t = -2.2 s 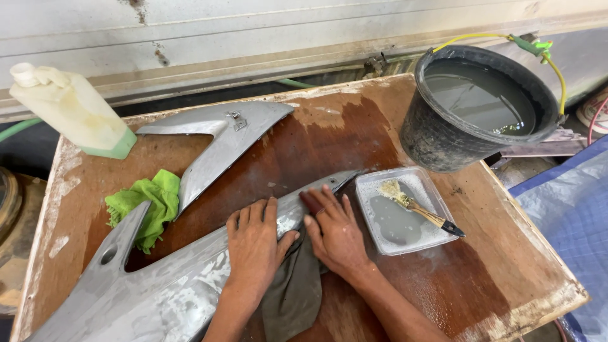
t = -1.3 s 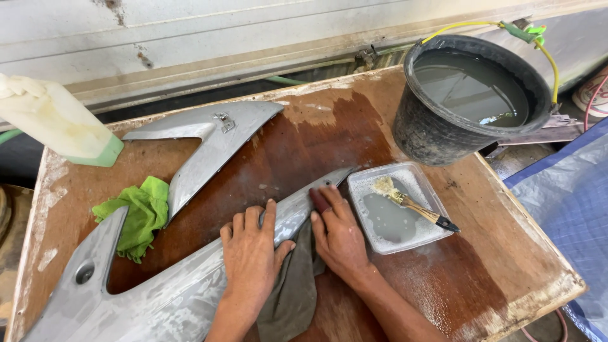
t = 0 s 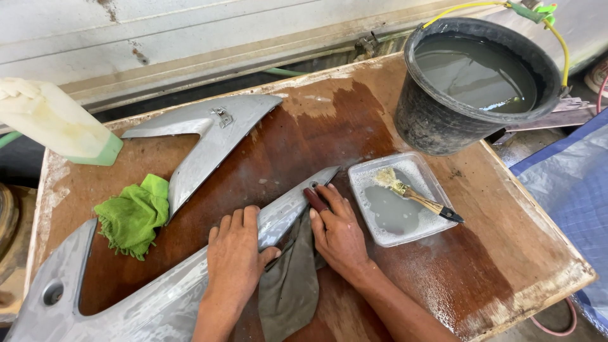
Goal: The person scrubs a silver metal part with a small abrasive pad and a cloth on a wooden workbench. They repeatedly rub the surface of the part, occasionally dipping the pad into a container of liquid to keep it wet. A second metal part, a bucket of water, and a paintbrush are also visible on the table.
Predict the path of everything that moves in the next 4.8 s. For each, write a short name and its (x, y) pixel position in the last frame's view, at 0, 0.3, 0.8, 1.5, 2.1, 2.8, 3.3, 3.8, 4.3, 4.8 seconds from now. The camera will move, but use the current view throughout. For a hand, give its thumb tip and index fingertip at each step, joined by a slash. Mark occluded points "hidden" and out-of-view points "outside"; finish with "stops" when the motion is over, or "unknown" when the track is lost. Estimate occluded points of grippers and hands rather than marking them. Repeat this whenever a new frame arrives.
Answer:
right hand: (311, 218)/(314, 218) (312, 218)/(314, 219) (310, 217)/(310, 207) (309, 215)/(310, 207) (317, 210)/(320, 203) (317, 215)/(319, 212) (319, 216)/(320, 209) (317, 219)/(319, 211) (319, 212)/(322, 199) (313, 216)/(314, 208)

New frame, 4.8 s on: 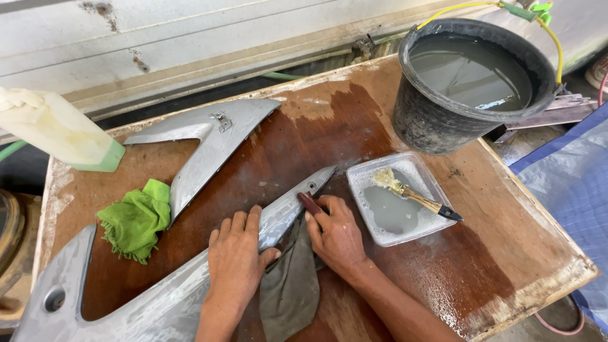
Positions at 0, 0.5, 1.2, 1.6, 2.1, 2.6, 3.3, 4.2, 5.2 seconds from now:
small dark red abrasive pad: (309, 204) (310, 200) (303, 203) (307, 195) (305, 200) (319, 189) (308, 195) stops
right hand: (311, 217)/(312, 209) (309, 214)/(310, 203) (304, 218)/(305, 210) (306, 207)/(310, 197) (304, 214)/(308, 210) (316, 202)/(317, 199) (307, 205)/(308, 193) (305, 215)/(306, 207) (307, 212)/(308, 201)

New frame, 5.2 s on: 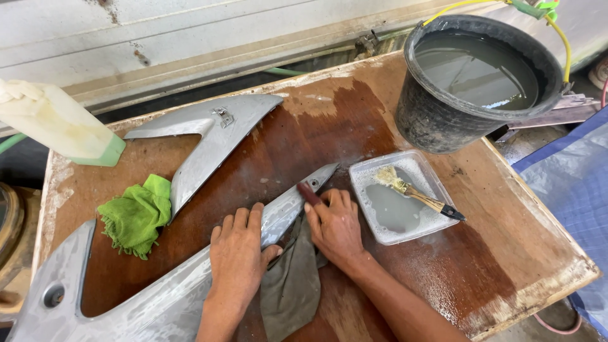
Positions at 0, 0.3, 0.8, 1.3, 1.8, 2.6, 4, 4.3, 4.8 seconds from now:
small dark red abrasive pad: (309, 195) (324, 191) (307, 202) (313, 195) (301, 201) (292, 212) (300, 195) (306, 193) (310, 196)
right hand: (308, 208)/(309, 198) (321, 204)/(323, 203) (308, 217)/(307, 207) (312, 208)/(316, 202) (302, 214)/(303, 212) (294, 224)/(295, 217) (300, 206)/(303, 201) (306, 204)/(310, 201) (308, 212)/(312, 208)

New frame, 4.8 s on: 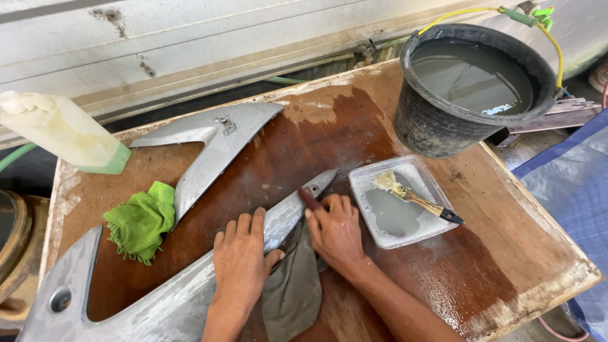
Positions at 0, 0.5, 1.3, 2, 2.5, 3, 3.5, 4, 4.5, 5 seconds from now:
long silver fairing panel: (171, 309) (171, 308) (167, 297) (170, 291) (175, 291) (175, 291) (173, 291) (170, 305) stops
small dark red abrasive pad: (310, 199) (313, 199) (327, 193) (330, 191) (331, 192) (327, 195) (314, 202) (310, 206) (309, 204) (299, 213)
left hand: (276, 255)/(257, 210) (278, 255)/(256, 210) (289, 249)/(259, 210) (312, 228)/(297, 200) (312, 228)/(302, 199) (312, 228)/(299, 201) (285, 225)/(262, 208) (285, 235)/(263, 213) stops
right hand: (308, 215)/(313, 212) (312, 213)/(314, 204) (324, 207)/(325, 204) (326, 204)/(326, 203) (328, 205)/(328, 205) (325, 209)/(324, 203) (312, 214)/(314, 205) (307, 224)/(308, 202) (304, 220)/(307, 200) (297, 233)/(296, 214)

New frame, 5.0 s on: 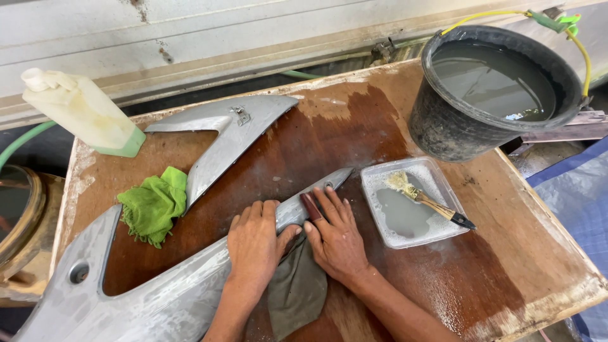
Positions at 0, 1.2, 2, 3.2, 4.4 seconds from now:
small dark red abrasive pad: (311, 207) (322, 198) (310, 210) (332, 201) (337, 202)
right hand: (308, 227)/(308, 208) (319, 215)/(320, 192) (310, 227)/(307, 211) (350, 202)/(325, 202) (326, 212)/(332, 209)

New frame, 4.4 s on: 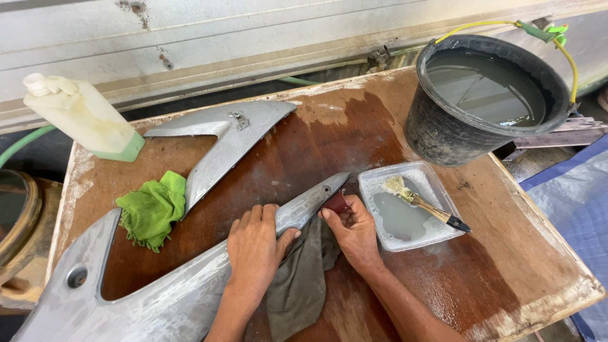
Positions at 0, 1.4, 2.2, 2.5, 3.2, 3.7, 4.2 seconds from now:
small dark red abrasive pad: (335, 204) (323, 215) (319, 211) (318, 213) (323, 198) stops
right hand: (324, 214)/(330, 212) (331, 210)/(325, 221) (320, 222)/(316, 215) (317, 227)/(313, 215) (314, 220)/(319, 191) stops

